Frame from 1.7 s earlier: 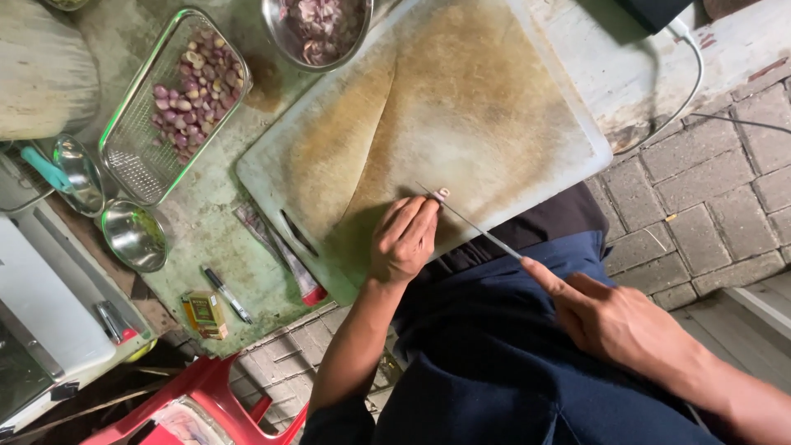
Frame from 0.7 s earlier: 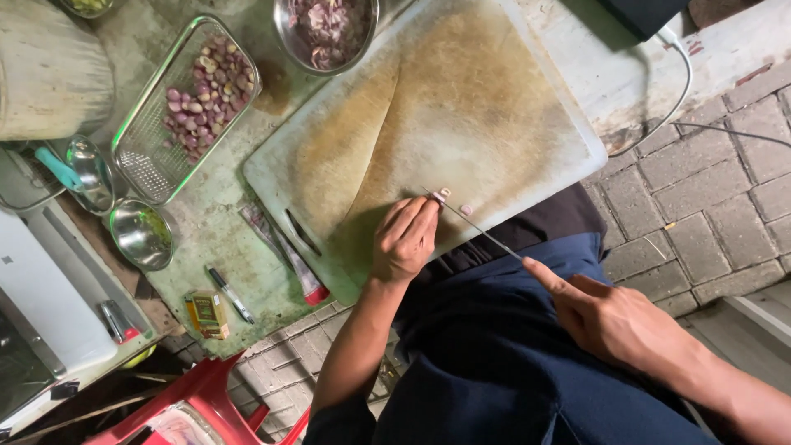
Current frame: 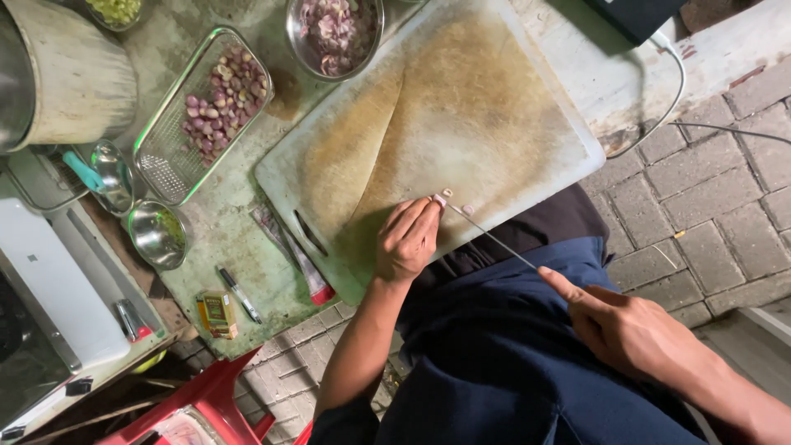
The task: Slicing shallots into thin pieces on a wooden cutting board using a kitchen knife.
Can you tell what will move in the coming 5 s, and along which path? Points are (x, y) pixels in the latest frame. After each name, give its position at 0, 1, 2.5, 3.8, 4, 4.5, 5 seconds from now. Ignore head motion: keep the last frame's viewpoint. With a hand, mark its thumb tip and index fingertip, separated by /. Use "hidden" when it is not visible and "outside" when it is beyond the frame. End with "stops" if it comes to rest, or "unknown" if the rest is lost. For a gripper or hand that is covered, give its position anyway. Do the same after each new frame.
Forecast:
kitchen knife with black handle: (519, 257) (517, 256) (505, 256) (506, 257) (501, 249) (508, 248) (506, 252)
right hand: (578, 317)/(543, 273) (576, 317)/(541, 274) (552, 318)/(525, 268) (555, 318)/(528, 266) (550, 308)/(520, 263) (559, 304)/(530, 255) (562, 308)/(529, 261)

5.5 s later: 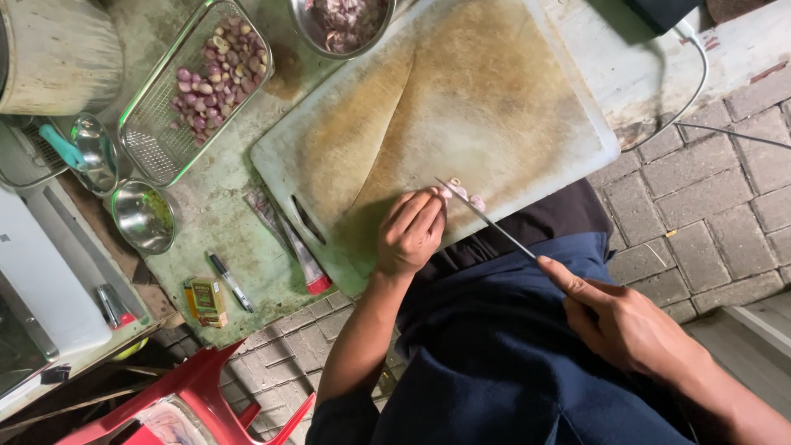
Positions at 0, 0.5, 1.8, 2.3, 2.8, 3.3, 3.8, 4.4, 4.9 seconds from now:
left hand: (440, 194)/(442, 193) (447, 196)/(442, 182) (436, 186)/(438, 179) (437, 185)/(442, 181) (438, 188)/(440, 188) (433, 188)/(437, 186) (432, 185)/(439, 187) (436, 188)/(432, 184) (430, 192)/(434, 170)
right hand: (571, 309)/(544, 256) (575, 303)/(549, 249) (572, 298)/(543, 248) (571, 297)/(543, 245) (572, 297)/(542, 246) (571, 296)/(541, 245) (576, 297)/(542, 247) (572, 297)/(538, 246) (573, 291)/(540, 239)

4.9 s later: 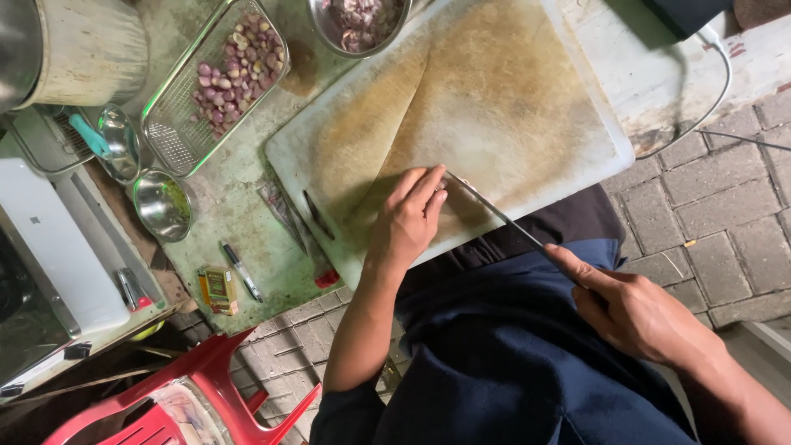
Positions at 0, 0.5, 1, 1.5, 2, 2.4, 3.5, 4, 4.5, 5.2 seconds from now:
kitchen knife with black handle: (526, 235) (524, 237) (512, 251) (522, 265) (514, 250) (516, 250) (525, 261) (525, 263) (525, 265) (510, 255)
small purple shallot: (441, 184) (440, 182) (433, 204) (437, 209) (436, 209) (440, 206) (441, 199) stops
left hand: (441, 191)/(446, 168) (439, 188)/(442, 185) (435, 207)/(435, 208) (437, 210)/(437, 207) (439, 213)/(434, 210) (439, 209)/(439, 208) (442, 201)/(445, 202) stops
right hand: (582, 297)/(551, 243) (580, 299)/(547, 244) (569, 304)/(536, 252) (573, 300)/(540, 255) (571, 306)/(539, 257) (573, 307)/(541, 258) (573, 293)/(544, 253) (579, 298)/(545, 255) (574, 298)/(544, 256) (560, 291)/(528, 248)

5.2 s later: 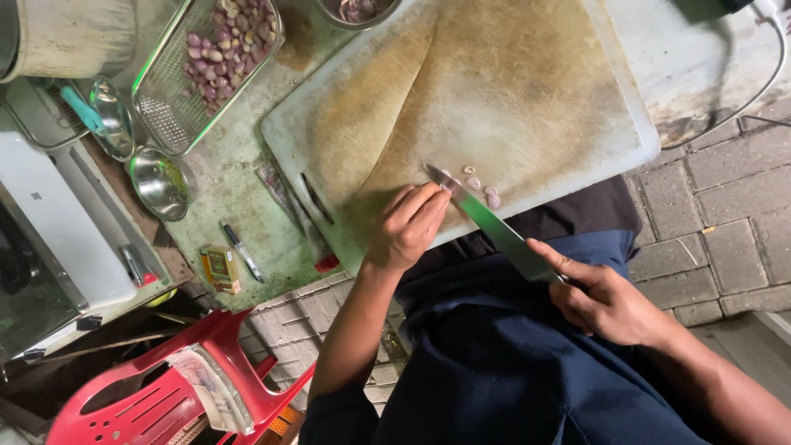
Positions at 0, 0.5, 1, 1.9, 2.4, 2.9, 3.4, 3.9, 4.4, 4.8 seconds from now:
kitchen knife with black handle: (514, 248) (498, 243) (490, 234) (542, 244) (611, 255) (492, 218) (419, 156) (463, 126) (486, 133) (472, 80)
small purple shallot: (445, 187) (435, 198) (434, 197) (448, 201) (451, 199) (404, 127) (348, 44) outside hidden hidden
left hand: (445, 189)/(447, 191) (433, 199)/(434, 199) (431, 201)/(434, 210) (502, 256)/(505, 213) (427, 202)/(422, 165) (441, 177)/(431, 131) (339, 132)/(323, 84) outside outside outside
right hand: (565, 291)/(534, 241) (547, 303)/(521, 264) (542, 286)/(512, 236) (593, 289)/(555, 272) (652, 306)/(627, 270) (518, 252)/(499, 218) (452, 227)/(444, 179) (502, 195)/(489, 144) (518, 180)/(496, 130) (511, 134)/(492, 110)

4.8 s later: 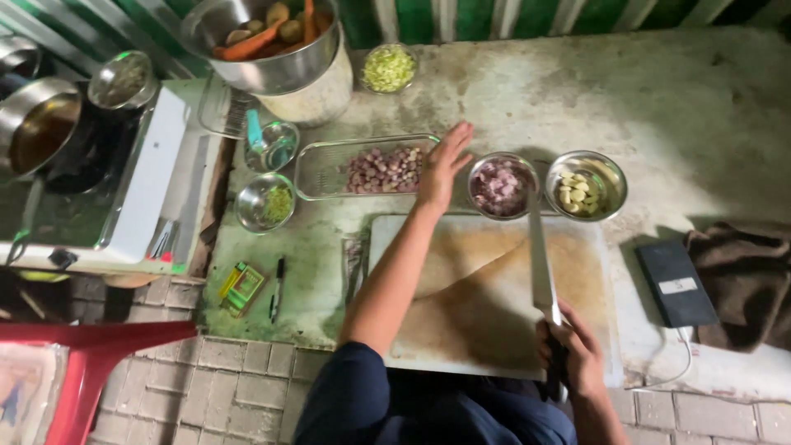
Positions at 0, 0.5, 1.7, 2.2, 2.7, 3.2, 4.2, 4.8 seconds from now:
kitchen knife with black handle: (543, 282) (576, 299) (569, 301) (523, 362) (513, 366) (505, 379) (502, 347) (517, 383)
pale pink shallot: hidden hidden (412, 182) (499, 331) stops
left hand: (450, 138)/(464, 123) (399, 173)/(417, 171) (420, 184)/(421, 179) (499, 333)/(501, 331) (493, 333)/(495, 331) (493, 324)/(493, 328) (494, 332)/(496, 329) (498, 333)/(496, 330)
right hand: (554, 325)/(545, 304) (571, 348)/(579, 317) (566, 344)/(572, 312) (534, 418)/(535, 377) (534, 424)/(523, 381) (517, 444)/(518, 398) (523, 411)/(512, 362) outside/(529, 403)

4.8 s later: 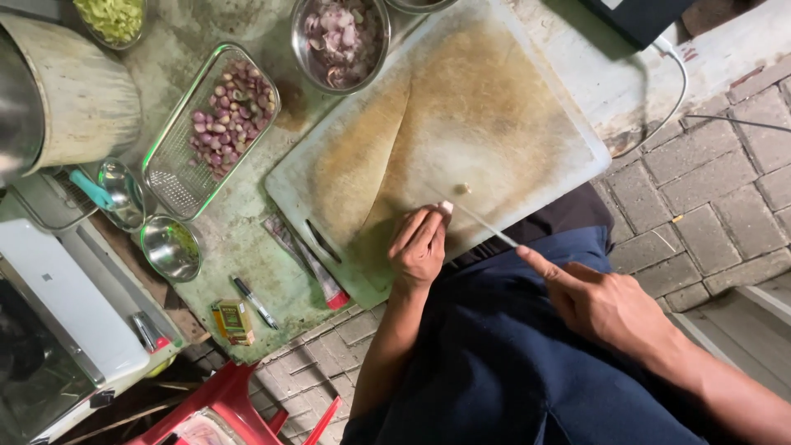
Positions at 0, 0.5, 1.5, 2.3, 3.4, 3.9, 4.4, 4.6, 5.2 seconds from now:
kitchen knife with black handle: (503, 237) (502, 243) (465, 215) (518, 248) (493, 229) (528, 244) (512, 243) (498, 234) (507, 237)
right hand: (554, 292)/(523, 250) (554, 302)/(523, 259) (520, 261)/(481, 219) (580, 299)/(543, 260) (554, 272)/(518, 235) (593, 297)/(556, 255) (574, 294)/(537, 254) (557, 283)/(520, 242) (562, 282)/(532, 243)

